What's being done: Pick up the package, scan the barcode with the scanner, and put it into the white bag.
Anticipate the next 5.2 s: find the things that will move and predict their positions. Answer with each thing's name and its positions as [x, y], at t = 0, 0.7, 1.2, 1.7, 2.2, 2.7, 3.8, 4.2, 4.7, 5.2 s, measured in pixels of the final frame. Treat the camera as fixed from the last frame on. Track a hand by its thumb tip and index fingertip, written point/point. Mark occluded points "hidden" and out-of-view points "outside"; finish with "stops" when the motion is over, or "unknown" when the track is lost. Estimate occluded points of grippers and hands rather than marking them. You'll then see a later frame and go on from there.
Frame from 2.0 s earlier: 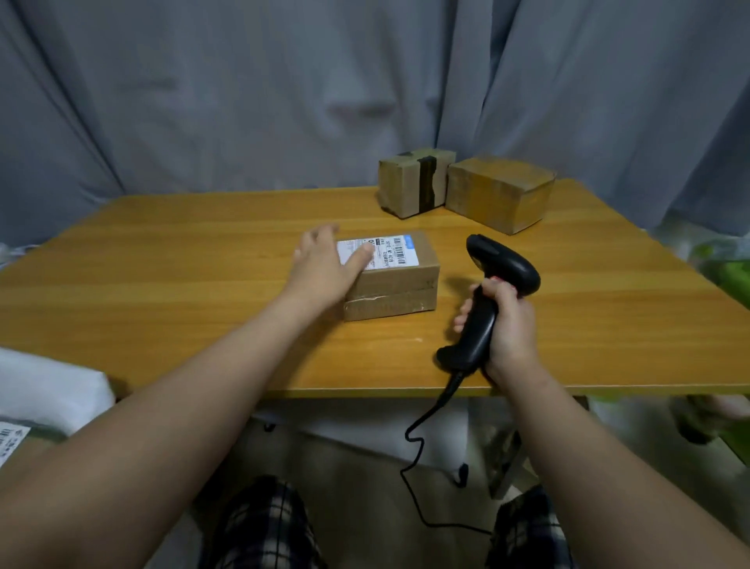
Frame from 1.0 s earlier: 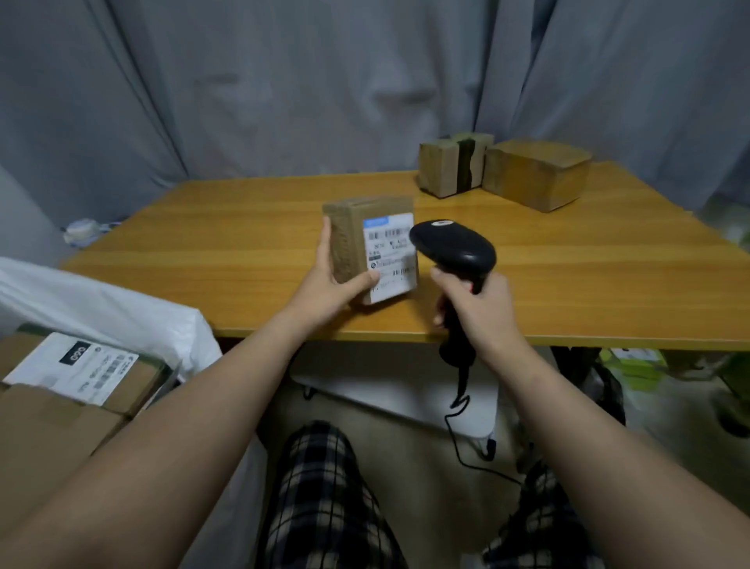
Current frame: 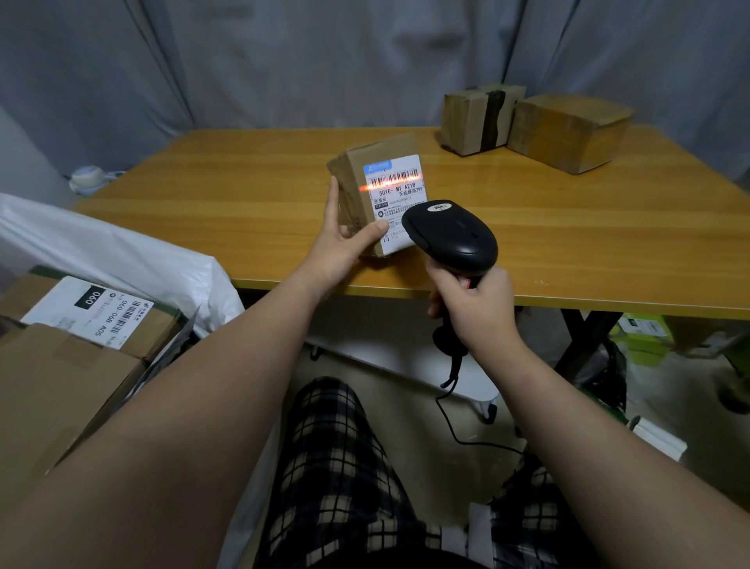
black handheld barcode scanner: [454, 258] [462, 264] [453, 253] [215, 238] [98, 276] [235, 214] [579, 98] [578, 107] [532, 173] [511, 147]
small cardboard box with blue-marked label: [379, 196] [378, 195] [368, 193] [141, 226] outside stops
cardboard box with black tape: [482, 118] [482, 118] [482, 118] [482, 118] [482, 118] [482, 118] [483, 118] [474, 132] [402, 192] [364, 205]
cardboard box with yellow tape: [570, 133] [570, 133] [570, 133] [570, 133] [570, 133] [570, 133] [554, 140] [548, 148] [498, 218] [486, 215]
left hand: [385, 223]/[330, 179] [387, 224]/[331, 179] [379, 223]/[323, 180] [112, 281]/outside outside [143, 226]/[111, 198] [507, 86]/[483, 66] [492, 113]/[480, 91] [418, 176]/[407, 140] [370, 198]/[365, 170]
right hand: [430, 262]/[451, 294] [437, 268]/[447, 300] [427, 259]/[435, 280] [173, 260]/[193, 274] [61, 297]/[113, 302] [206, 226]/[221, 237] [553, 87]/[577, 89] [551, 101]/[567, 104] [498, 173]/[504, 172] [484, 152]/[493, 156]

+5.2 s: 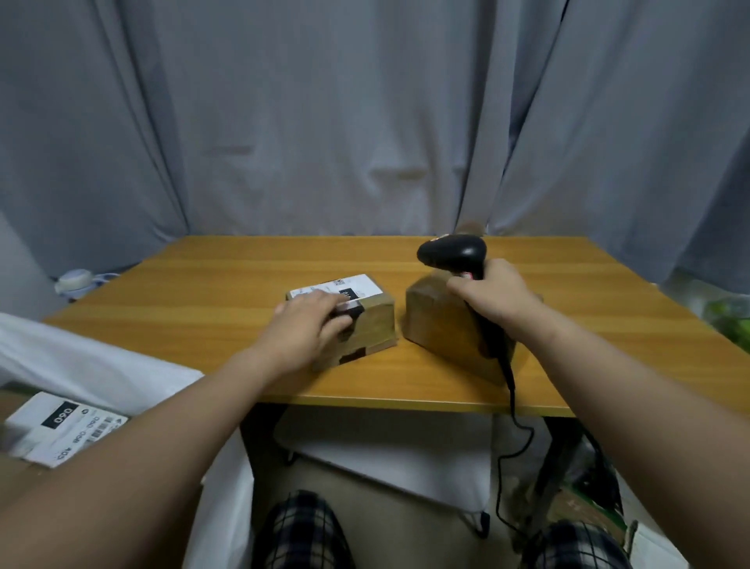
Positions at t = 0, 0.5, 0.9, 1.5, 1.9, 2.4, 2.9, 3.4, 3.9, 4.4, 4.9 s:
black handheld barcode scanner: [469, 278] [408, 301] [394, 325] [407, 358] [411, 360] [411, 361] [413, 377] [409, 355] [229, 353] [217, 381] [461, 334]
cardboard box with black tape: [346, 319] [353, 323] [334, 270] [346, 299] [345, 297] [345, 296] [344, 295] [350, 289] [129, 354] [76, 450] [76, 450]
cardboard box with yellow tape: [455, 326] [474, 322] stops
left hand: [351, 315]/[347, 289] [340, 313]/[319, 303] [323, 294]/[304, 254] [334, 320]/[330, 265] [333, 316]/[328, 261] [333, 313]/[328, 260] [330, 313]/[326, 260] [337, 308]/[324, 255] [48, 436]/outside [127, 419]/[107, 390] [394, 325]/[379, 301]
right hand: [447, 281]/[455, 285] [383, 298]/[384, 289] [365, 327]/[376, 307] [382, 365]/[387, 362] [389, 369]/[391, 379] [389, 370]/[389, 372] [390, 387]/[393, 389] [385, 360]/[389, 357] [194, 363]/[208, 381] [195, 395]/[210, 391] [436, 340]/[451, 348]

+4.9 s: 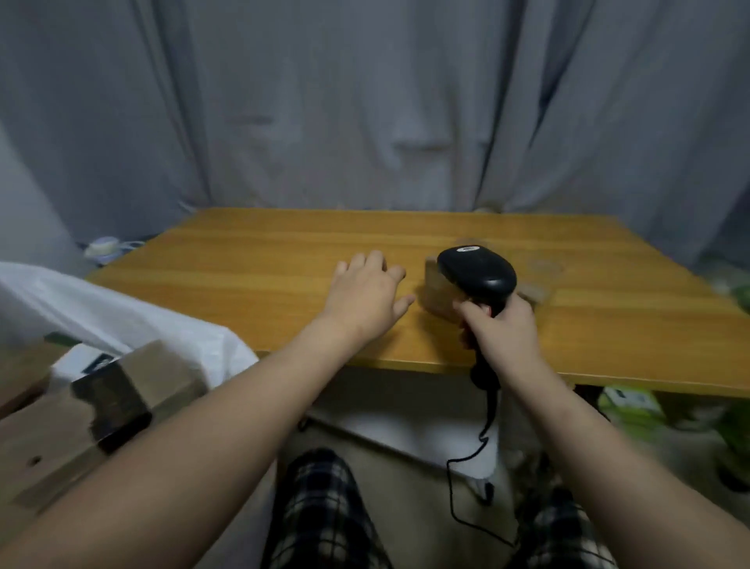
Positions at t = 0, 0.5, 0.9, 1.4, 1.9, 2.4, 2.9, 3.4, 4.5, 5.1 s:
black handheld barcode scanner: [482, 297] [595, 296] [546, 282] [509, 300] [509, 297] [472, 321] [497, 284] [474, 312] [384, 299] [208, 309]
cardboard box with yellow tape: [492, 290] [488, 290] [431, 293] [422, 309] [414, 312] [402, 310] [408, 264] [385, 257] [282, 243] outside
left hand: [416, 287]/[401, 265] [459, 259]/[427, 252] [372, 234]/[370, 257] [368, 266]/[374, 282] [382, 279]/[390, 244] [406, 265]/[371, 263] [390, 284]/[369, 245] [385, 281]/[347, 243] [282, 273]/[217, 218] outside
right hand: [457, 303]/[471, 310] [573, 268]/[575, 272] [509, 272]/[518, 268] [473, 302]/[479, 287] [477, 296]/[486, 293] [447, 300]/[449, 296] [463, 278]/[471, 270] [445, 306]/[450, 338] [348, 294]/[353, 297] [179, 342]/[187, 328]

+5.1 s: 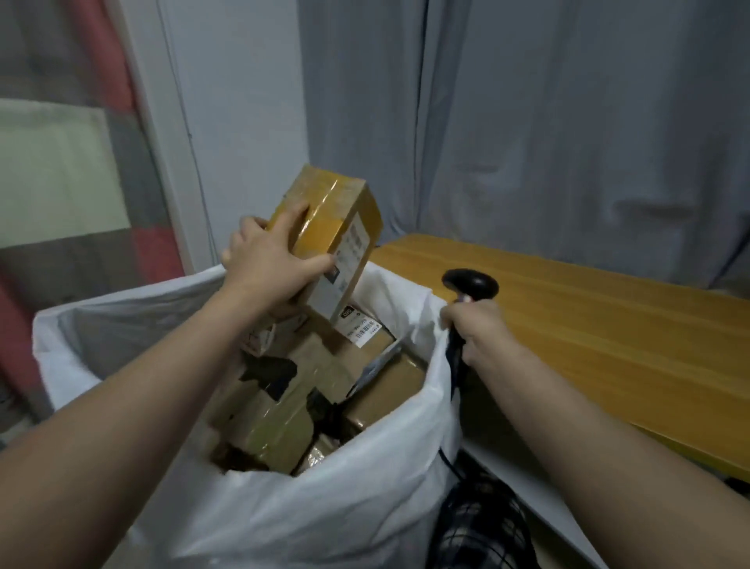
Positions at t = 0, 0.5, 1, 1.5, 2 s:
black handheld barcode scanner: [466, 307] [481, 341] [481, 349] [558, 344] outside
cardboard box with yellow tape: [325, 243] [385, 347] [354, 380] [372, 369] [372, 369]
left hand: [333, 251]/[306, 195] [396, 330]/[382, 290] [365, 339]/[351, 323] [474, 324]/[471, 303] [693, 361]/[694, 341]
right hand: [439, 325]/[449, 317] [461, 361]/[465, 352] [469, 362]/[474, 344] [529, 336]/[540, 334] outside

